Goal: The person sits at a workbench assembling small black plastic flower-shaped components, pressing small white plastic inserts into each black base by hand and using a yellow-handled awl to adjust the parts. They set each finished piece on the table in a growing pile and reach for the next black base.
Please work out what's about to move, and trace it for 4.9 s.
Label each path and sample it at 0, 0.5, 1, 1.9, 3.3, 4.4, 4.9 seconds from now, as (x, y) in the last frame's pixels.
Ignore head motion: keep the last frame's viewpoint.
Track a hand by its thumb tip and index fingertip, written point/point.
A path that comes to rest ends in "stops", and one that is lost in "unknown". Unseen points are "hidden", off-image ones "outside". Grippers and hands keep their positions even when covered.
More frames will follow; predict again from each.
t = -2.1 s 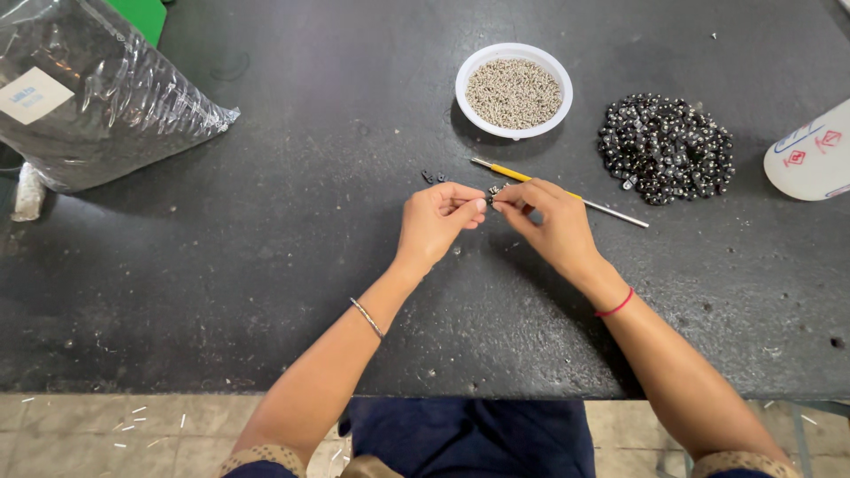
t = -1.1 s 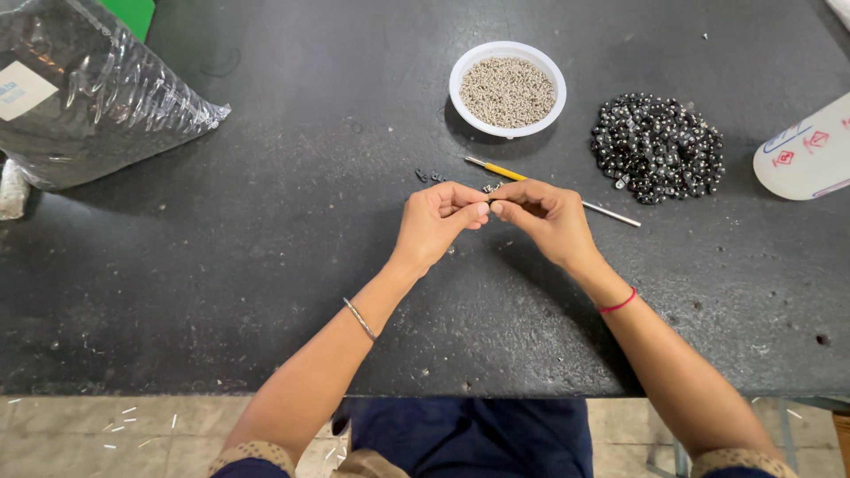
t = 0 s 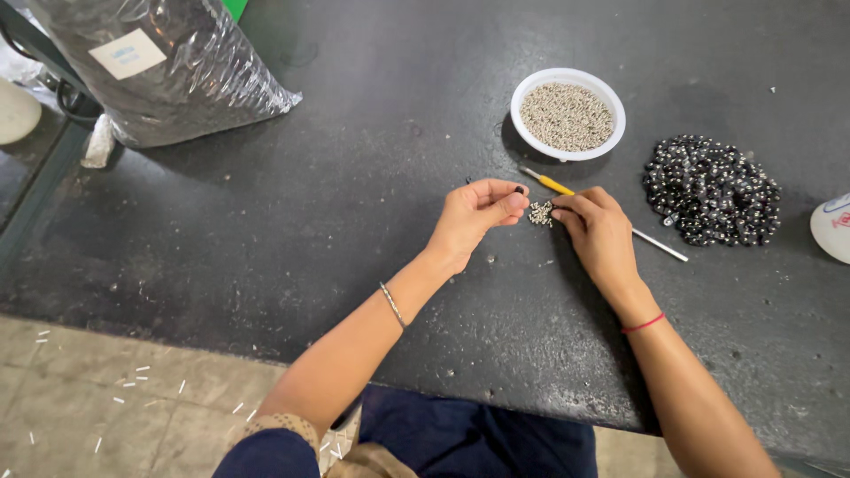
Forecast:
small black plastic base: (519, 191) (516, 193) (506, 183) (534, 213) (535, 235) hidden hidden
left hand: (517, 199)/(522, 193) (518, 200)/(516, 196) (509, 189)/(508, 189) (526, 220)/(526, 212) (530, 239)/(528, 233) (461, 189)/(474, 180) (468, 185)/(462, 177)
right hand: (556, 214)/(558, 202) (554, 212)/(558, 206) (551, 213)/(556, 206) (556, 212)/(553, 204) (545, 230)/(539, 227) (590, 200)/(585, 189) (555, 214)/(556, 208)

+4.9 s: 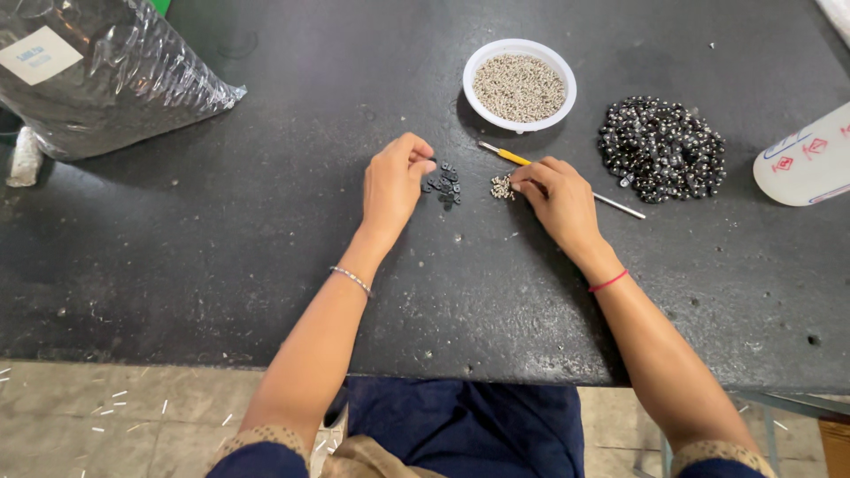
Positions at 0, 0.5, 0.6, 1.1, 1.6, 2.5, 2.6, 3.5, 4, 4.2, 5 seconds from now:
small black plastic base: (433, 159) (487, 185) (489, 185) (492, 187) (494, 186) (500, 199) (502, 199) (471, 155) (488, 174) (494, 181) (503, 194)
left hand: (430, 164)/(424, 155) (481, 190)/(481, 181) (483, 192)/(481, 185) (487, 193)/(484, 187) (487, 192)/(484, 187) (495, 202)/(493, 196) (497, 202)/(495, 195) (470, 163)/(473, 152) (483, 183)/(481, 176) (487, 188)/(486, 185) (496, 199)/(496, 196)
right hand: (519, 184)/(519, 177) (511, 188)/(508, 180) (510, 191)/(506, 180) (511, 190)/(511, 182) (509, 193)/(507, 185) (509, 200)/(504, 191) (509, 200)/(505, 194) (518, 180)/(506, 165) (513, 181)/(513, 173) (510, 184)/(509, 179) (510, 195)/(505, 187)

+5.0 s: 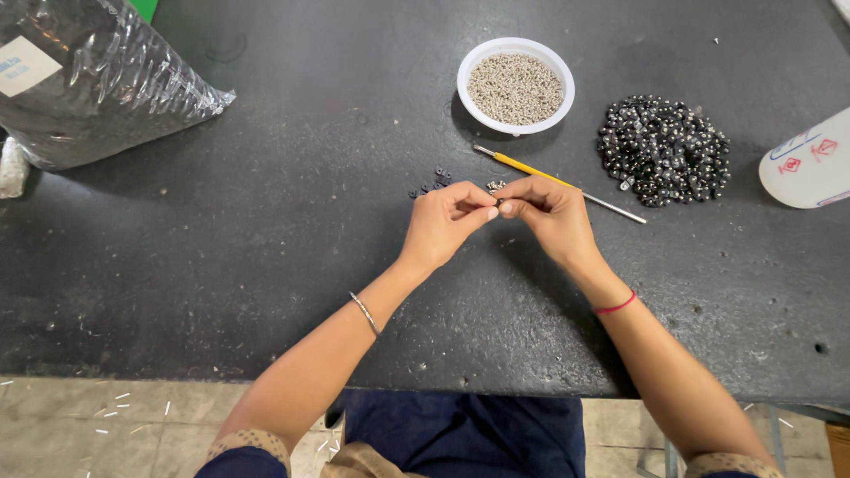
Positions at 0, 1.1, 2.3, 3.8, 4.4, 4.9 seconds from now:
small black plastic base: hidden hidden hidden (499, 203) (467, 174) (471, 174)
left hand: (491, 209)/(491, 205) (420, 164)/(427, 151) (428, 181)/(423, 177) (491, 210)/(490, 202) (459, 172)/(455, 170) (469, 182)/(472, 169)
right hand: (505, 204)/(501, 196) (600, 148)/(599, 136) (510, 194)/(509, 187) (505, 202)/(503, 195) (519, 207)/(516, 193) (512, 208)/(511, 194)

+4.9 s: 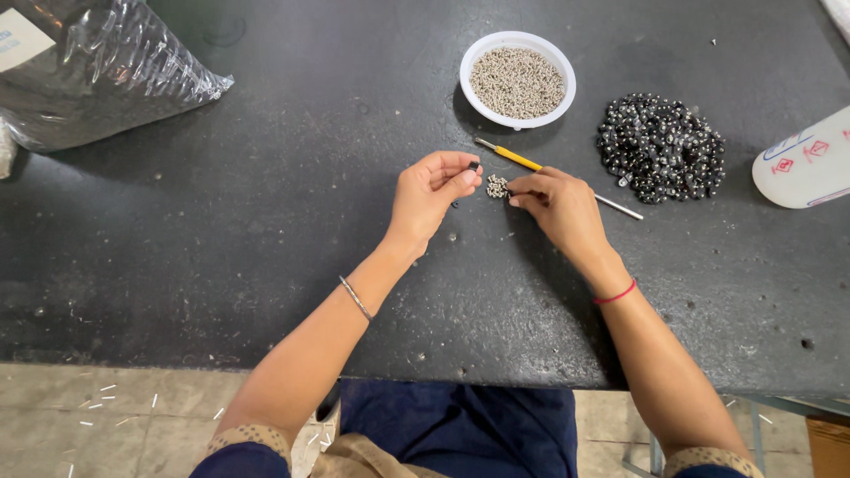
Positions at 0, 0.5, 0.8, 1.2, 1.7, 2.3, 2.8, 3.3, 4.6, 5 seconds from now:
small black plastic base: (474, 166) (483, 175) (491, 182) (491, 184) (494, 190) (493, 191) (499, 204) hidden hidden hidden
small black plastic base: hidden hidden hidden hidden hidden hidden hidden hidden (448, 164) (472, 183)
left hand: (472, 173)/(474, 160) (480, 183)/(480, 175) (485, 191)/(483, 185) (486, 193)/(483, 188) (489, 198)/(487, 194) (490, 199)/(488, 194) (497, 209)/(492, 207) (491, 195)/(488, 176) (446, 168)/(436, 162) (468, 187)/(466, 171)
right hand: (513, 201)/(512, 187) (512, 194)/(512, 185) (503, 189)/(503, 181) (501, 190)/(501, 182) (504, 193)/(498, 181) (503, 196)/(498, 186) (505, 201)/(508, 197) (532, 174)/(537, 174) (516, 200)/(514, 188) (511, 194)/(511, 185)

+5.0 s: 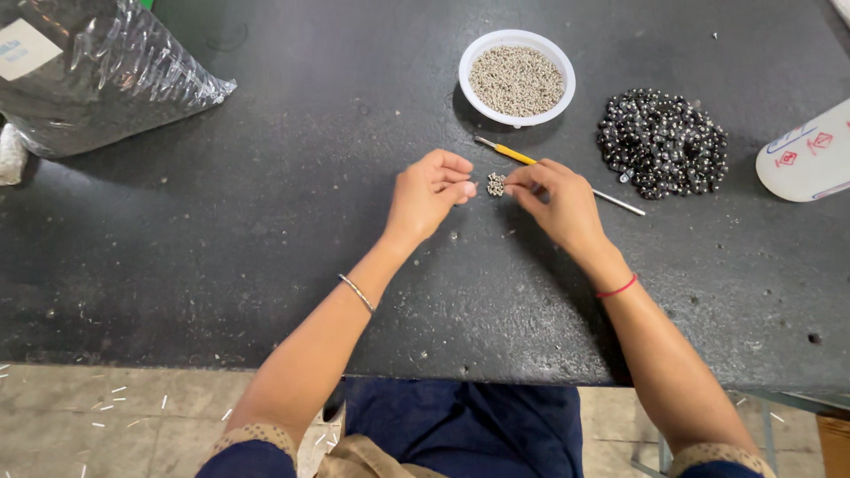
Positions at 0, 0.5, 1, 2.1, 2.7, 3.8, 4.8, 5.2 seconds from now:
small black plastic base: (473, 182) (487, 185) (489, 187) (470, 152) (484, 173) (494, 184) (499, 198) (501, 200)
left hand: (469, 186)/(467, 170) (482, 190)/(480, 180) (485, 192)/(484, 184) (466, 162)/(467, 153) (480, 182)/(479, 174) (488, 190)/(489, 185) (495, 204)/(495, 198) (496, 207)/(496, 201)

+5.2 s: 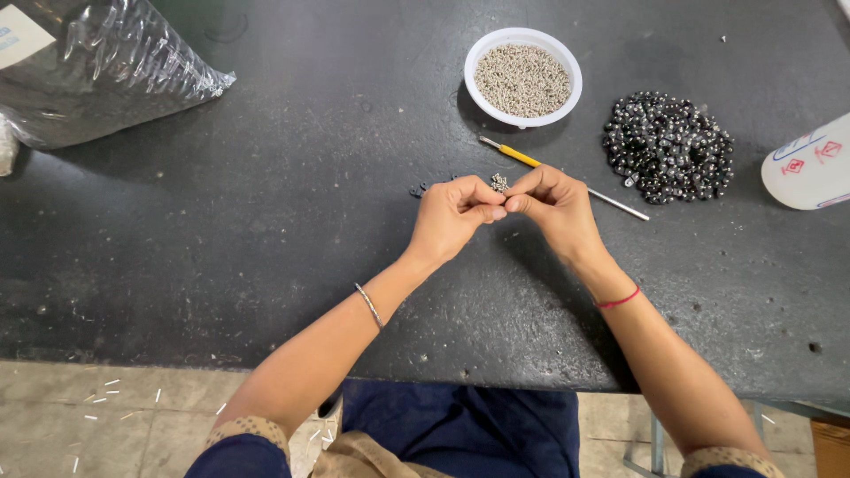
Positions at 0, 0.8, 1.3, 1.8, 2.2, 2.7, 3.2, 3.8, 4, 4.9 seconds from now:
small black plastic base: hidden hidden hidden (459, 188) (475, 179) (494, 187) (496, 196) (502, 198) (503, 200) (474, 157)
left hand: (500, 210)/(500, 205) (446, 149)/(447, 138) (454, 188)/(462, 180) (459, 177)/(459, 178) (471, 181)/(478, 169) (487, 192)/(487, 185) (488, 197)/(490, 191) (494, 199)/(495, 193) (495, 201)/(498, 196) (472, 166)/(474, 154)
right hand: (511, 199)/(515, 195) (603, 141)/(609, 145) (548, 170)/(543, 160) (509, 188)/(503, 176) (510, 187)/(512, 179) (501, 194)/(508, 185) (503, 198)/(502, 187) (511, 197)/(508, 190) (510, 196)/(508, 192) (509, 181)/(503, 168)

